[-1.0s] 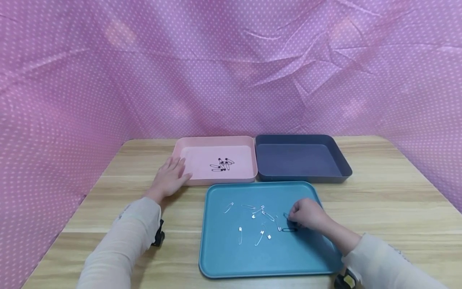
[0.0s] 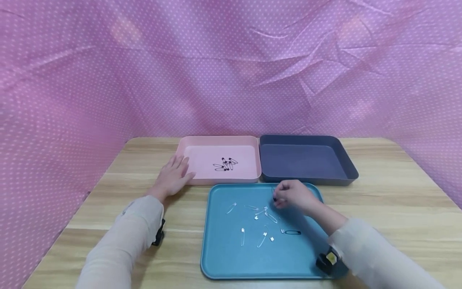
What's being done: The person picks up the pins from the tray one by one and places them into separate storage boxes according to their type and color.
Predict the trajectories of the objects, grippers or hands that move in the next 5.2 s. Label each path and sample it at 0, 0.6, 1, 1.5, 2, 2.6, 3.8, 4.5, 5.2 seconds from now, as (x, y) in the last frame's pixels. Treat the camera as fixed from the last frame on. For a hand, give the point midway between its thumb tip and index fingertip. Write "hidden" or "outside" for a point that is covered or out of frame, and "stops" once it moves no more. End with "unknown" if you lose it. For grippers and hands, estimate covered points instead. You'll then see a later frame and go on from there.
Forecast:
black safety pin: (274, 197) (251, 170) (243, 162) (228, 160) (221, 162) stops
right hand: (271, 194) (248, 170) (241, 162) (227, 159) (223, 158) (221, 157) (258, 178) (286, 200) (293, 220)

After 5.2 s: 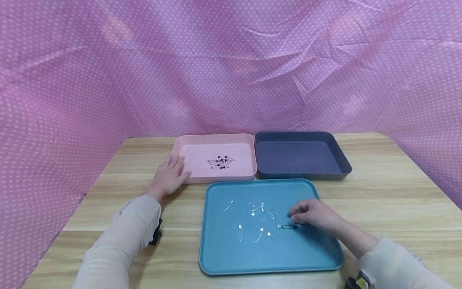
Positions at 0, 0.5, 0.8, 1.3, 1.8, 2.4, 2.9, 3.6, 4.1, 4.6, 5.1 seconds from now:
black safety pin: (289, 227) (288, 228) (286, 230) (285, 224) (281, 214) (262, 192) (247, 168) (228, 154) stops
right hand: (286, 217) (286, 227) (287, 230) (285, 227) (280, 214) (262, 192) (246, 171) (227, 154) stops

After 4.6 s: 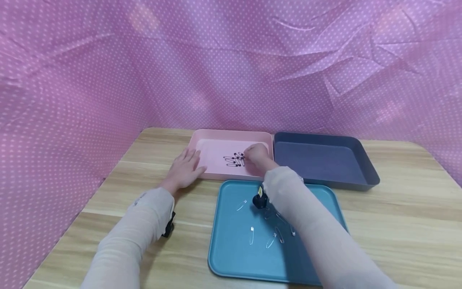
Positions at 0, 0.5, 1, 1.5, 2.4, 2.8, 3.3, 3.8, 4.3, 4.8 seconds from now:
right hand: (242, 154) (242, 154) (251, 153) (271, 155) (315, 163) (336, 167) (357, 165) (351, 165) (350, 168) unknown

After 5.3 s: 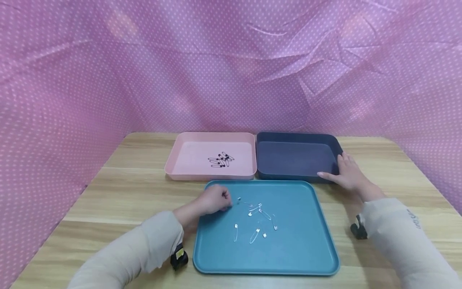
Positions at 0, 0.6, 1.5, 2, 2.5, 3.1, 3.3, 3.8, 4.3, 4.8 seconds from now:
silver safety pin: (236, 201) (256, 177) (282, 159) (286, 158) (287, 162) stops
left hand: (227, 203) (248, 181) (274, 159) (280, 158) (280, 161) (280, 160) (274, 163) (258, 176) (248, 189) (242, 198)

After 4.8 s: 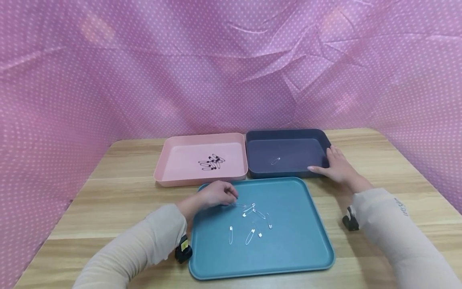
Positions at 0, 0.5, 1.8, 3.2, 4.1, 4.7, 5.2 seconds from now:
silver safety pin: (240, 206) (241, 206) (257, 161) (275, 159) (272, 166) stops
left hand: (234, 199) (233, 205) (250, 162) (270, 158) (268, 158) (267, 163) (262, 175)

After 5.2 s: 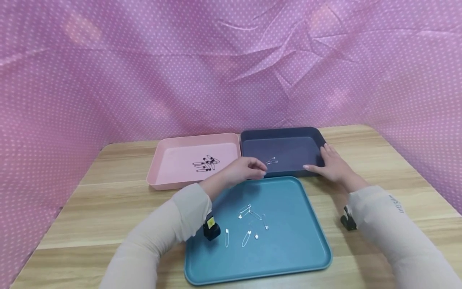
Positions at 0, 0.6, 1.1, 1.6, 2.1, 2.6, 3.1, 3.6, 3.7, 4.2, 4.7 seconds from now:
silver safety pin: (245, 210) (245, 210) (245, 210) (245, 210) (245, 208) (246, 207) (247, 195) (257, 173) (258, 168) (265, 157) (269, 153)
left hand: (262, 172) (251, 184) (243, 197) (239, 204) (237, 208) (239, 208) (239, 196) (248, 175) (250, 171) (257, 158) (260, 156)

